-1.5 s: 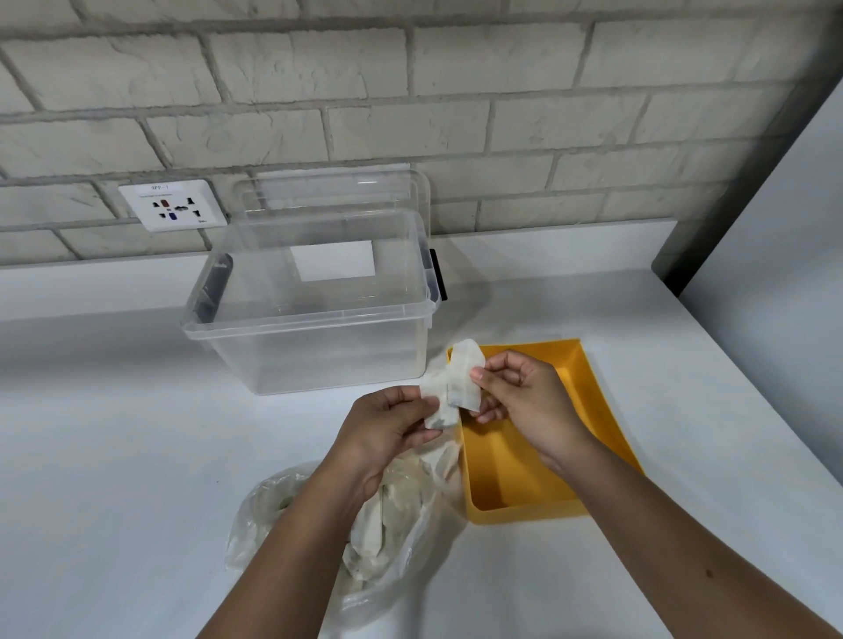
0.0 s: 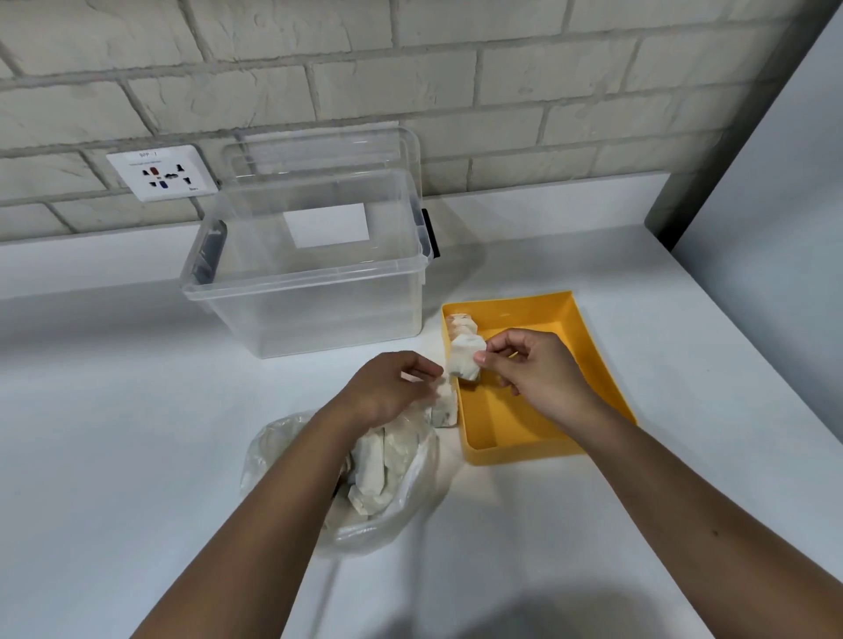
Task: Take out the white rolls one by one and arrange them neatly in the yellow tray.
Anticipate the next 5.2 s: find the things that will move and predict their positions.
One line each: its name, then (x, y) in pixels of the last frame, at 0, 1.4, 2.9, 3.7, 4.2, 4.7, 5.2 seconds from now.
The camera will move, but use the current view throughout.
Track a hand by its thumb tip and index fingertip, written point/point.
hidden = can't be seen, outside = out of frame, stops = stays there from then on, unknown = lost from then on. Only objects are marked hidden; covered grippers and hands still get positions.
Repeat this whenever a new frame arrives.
white roll pouch: (465, 357) (473, 380) hidden hidden hidden hidden hidden
white roll pouch: (444, 404) (468, 341) (468, 379) stops
white and grey roll pouch: hidden hidden (364, 480) (358, 540) (273, 513) stops
left hand: (433, 387)/(443, 374) (454, 345)/(452, 353) (325, 518)/(349, 498) (324, 515)/(338, 518) (254, 498)/(260, 492) (248, 488)/(258, 482) (242, 489)/(254, 485)
right hand: (475, 354)/(481, 353) (471, 351)/(483, 355) (394, 484)/(368, 476) (363, 524)/(363, 524) (374, 497)/(383, 475) (389, 488)/(395, 498) (391, 487)/(396, 496)

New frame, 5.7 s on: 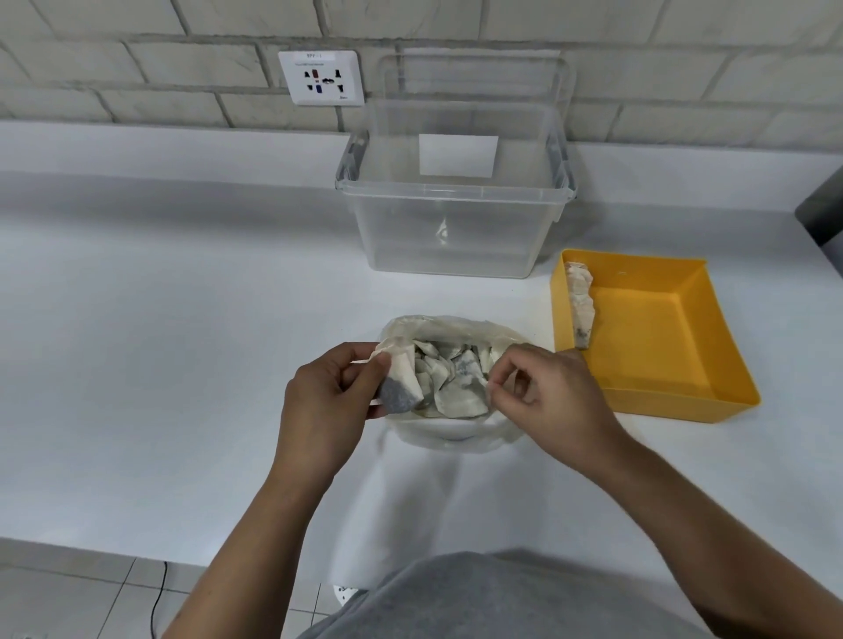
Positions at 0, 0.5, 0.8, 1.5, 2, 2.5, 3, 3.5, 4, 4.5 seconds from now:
white and grey roll pouch: (399, 377) (454, 411) (411, 398) (412, 389) hidden hidden hidden hidden hidden hidden
white and grey roll pouch: (461, 397) (452, 378) (410, 371) (414, 350) hidden hidden hidden hidden hidden hidden
white and grey roll pouch: hidden hidden (453, 399) (436, 380) (389, 354) (381, 346) (495, 363) (556, 347) (554, 339) (577, 344)
white roll pouch: hidden hidden hidden hidden hidden (439, 365) (541, 362) (617, 352) (589, 328) (616, 295)
left hand: (379, 355)/(392, 354) (439, 360)/(452, 373) (400, 363)/(406, 353) (406, 359)/(414, 352) (365, 336)/(372, 344) (359, 330)/(366, 338) (484, 343)/(487, 357) (544, 326)/(544, 340) (541, 325)/(541, 335) (569, 327)/(562, 338)
right hand: (490, 386)/(496, 393) (459, 351)/(464, 350) (459, 399)/(455, 381) (441, 378)/(442, 376) (437, 365)/(431, 361) (446, 379)/(464, 373) (531, 347)/(522, 344) (606, 348)/(611, 341) (572, 318)/(585, 314) (583, 337)/(595, 341)

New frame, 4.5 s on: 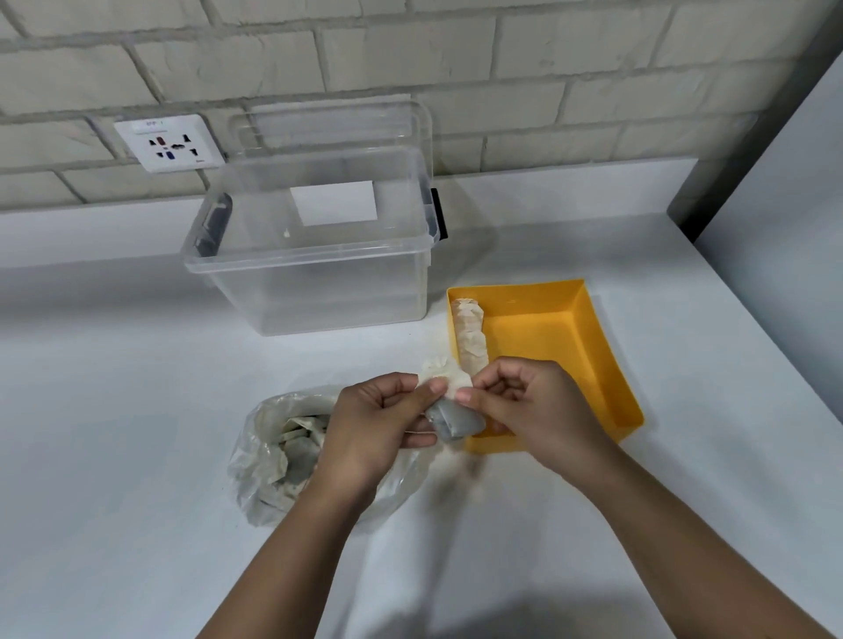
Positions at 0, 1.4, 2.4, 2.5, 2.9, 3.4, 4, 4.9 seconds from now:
white and grey roll pouch: hidden hidden hidden hidden hidden (422, 391) (454, 371) (483, 407)
white and grey roll pouch: hidden hidden (417, 400) (419, 400) (451, 405) (482, 400) (476, 413) hidden
white and grey roll pouch: (449, 403) (442, 393) (475, 397) (475, 397) hidden hidden hidden hidden
left hand: (441, 384)/(439, 395) (430, 373)/(439, 390) (409, 390)/(409, 397) (413, 390)/(405, 396) (442, 380)/(425, 400) (414, 378)/(403, 409) (439, 361)/(444, 378) (473, 394)/(457, 405)
right hand: (454, 394)/(468, 395) (442, 388)/(455, 379) (472, 399)/(489, 389) (474, 391)/(490, 369) (453, 406)/(469, 402) (492, 399)/(497, 393) (470, 390)/(476, 365) (462, 414)/(492, 402)

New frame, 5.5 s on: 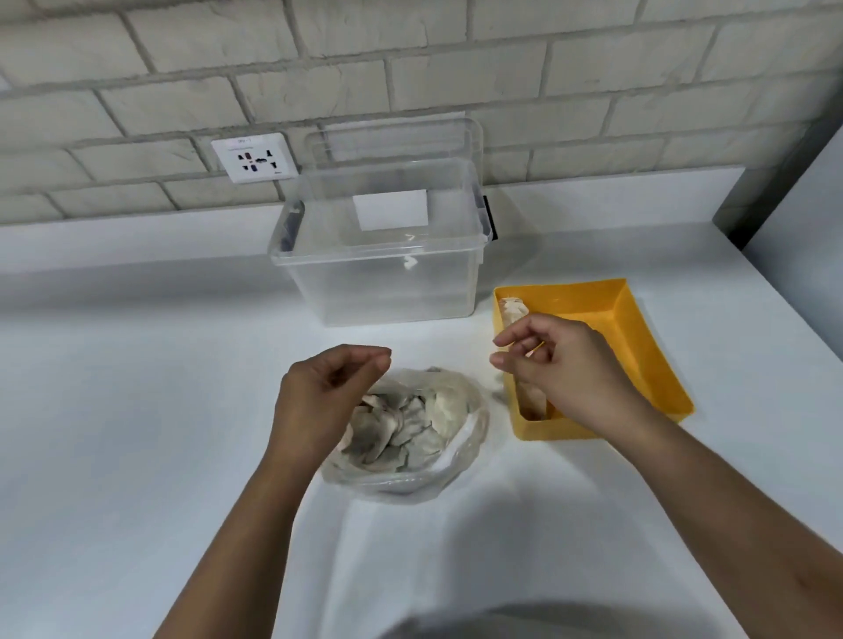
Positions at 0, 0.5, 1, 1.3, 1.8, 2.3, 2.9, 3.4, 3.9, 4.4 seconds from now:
white and grey roll pouch: hidden (378, 425) (400, 412) (392, 420) (374, 423) (390, 424) (340, 408) (338, 410) (353, 402) hidden
white and grey roll pouch: hidden hidden hidden hidden hidden hidden hidden (392, 417) (387, 406) (355, 412)
left hand: (386, 359)/(388, 354) (370, 459)/(362, 425) (384, 452)/(370, 414) (391, 425)/(383, 381) (391, 434)/(380, 441) (397, 437)/(383, 398) (326, 397)/(329, 412) (319, 396)/(327, 403) (356, 407)/(371, 411) (343, 396)/(348, 405)
right hand: (491, 358)/(497, 344) (382, 428)/(392, 419) (419, 415)/(427, 416) (412, 425)/(409, 430) (385, 410)/(382, 395) (400, 405)/(398, 400) (412, 456)/(387, 438) (413, 414)/(411, 406) (395, 408)/(402, 412) (396, 438)/(392, 425)

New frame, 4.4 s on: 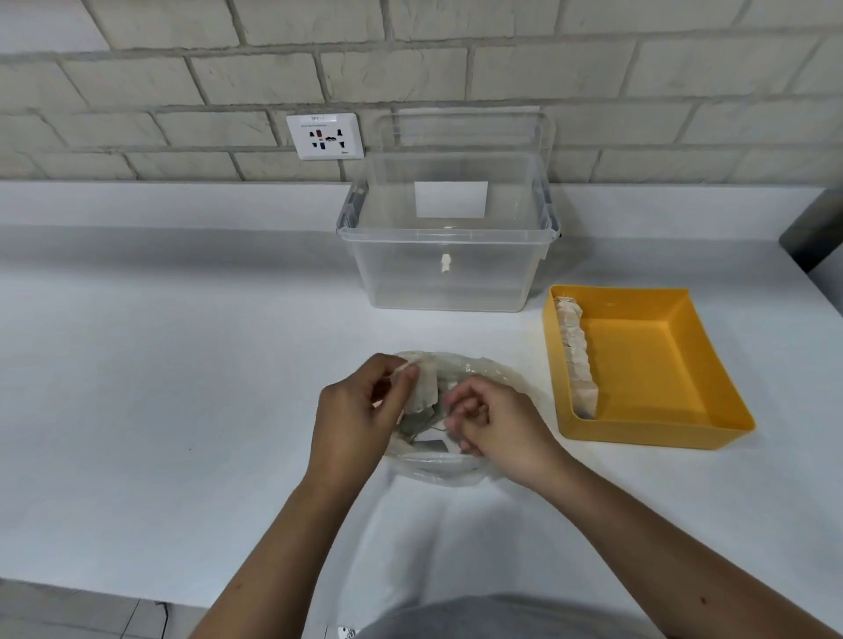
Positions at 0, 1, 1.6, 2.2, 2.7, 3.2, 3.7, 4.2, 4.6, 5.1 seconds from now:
white roll pouch: hidden (434, 395) (411, 403) hidden hidden hidden hidden hidden hidden hidden
white roll pouch: hidden (434, 376) (412, 387) (384, 384) (386, 375) (508, 388) (548, 376) (548, 373) (549, 371) (567, 372)
white roll pouch: hidden hidden hidden hidden (443, 394) (548, 383) (620, 386) (599, 378) (585, 402) (589, 402)
left hand: (410, 370)/(413, 380) (413, 369)/(416, 395) (401, 374)/(403, 397) (372, 366)/(379, 380) (373, 357)/(380, 371) (492, 369)/(490, 392) (532, 354)/(528, 377) (537, 352)/(532, 371) (534, 354)/(536, 371) (552, 356)/(551, 364)
right hand: (451, 419)/(448, 406) (457, 399)/(461, 402) (430, 419)/(432, 411) (420, 422)/(394, 412) (463, 395)/(458, 404) (555, 358)/(535, 374) (619, 375)/(622, 376) (600, 366)/(601, 366) (590, 405)/(590, 394) (586, 346)/(592, 344)

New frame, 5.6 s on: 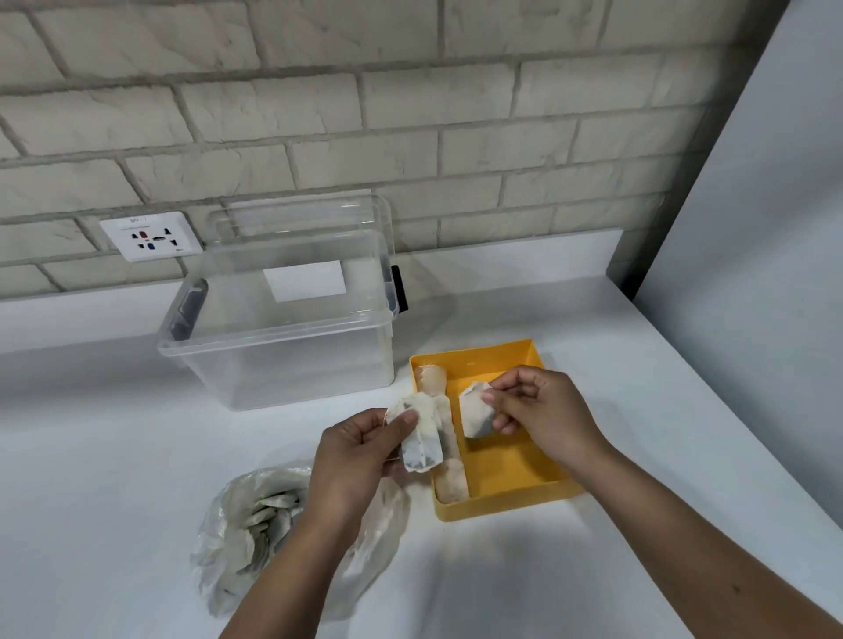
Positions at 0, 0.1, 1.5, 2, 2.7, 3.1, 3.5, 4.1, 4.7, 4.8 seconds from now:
white and grey roll pouch: hidden hidden hidden hidden hidden (431, 432) (432, 436) (429, 422) (478, 403) (471, 408)
white and grey roll pouch: hidden hidden hidden (423, 427) (426, 426) (470, 402) (471, 402) (459, 389) hidden hidden
white roll pouch: (420, 435) (422, 426) (441, 418) (465, 394) (456, 375) (456, 375) (456, 375) hidden hidden hidden
white roll pouch: (477, 410) (476, 392) (453, 367) stops
left hand: (412, 416)/(418, 421) (414, 408)/(420, 414) (421, 397)/(428, 409) (415, 405)/(424, 419) (413, 406)/(428, 410) (430, 409)/(436, 408) (422, 415)/(429, 412) (417, 408)/(423, 403) (429, 417)/(414, 394) (431, 420)/(418, 397)
right hand: (484, 395)/(490, 395) (488, 381)/(491, 379) (449, 409)/(455, 405) (468, 386)/(474, 385) (472, 355)/(472, 351) (473, 396)/(477, 394) (474, 394)/(478, 390) (455, 371)/(453, 372) (479, 401)/(485, 407) (473, 406)/(479, 409)

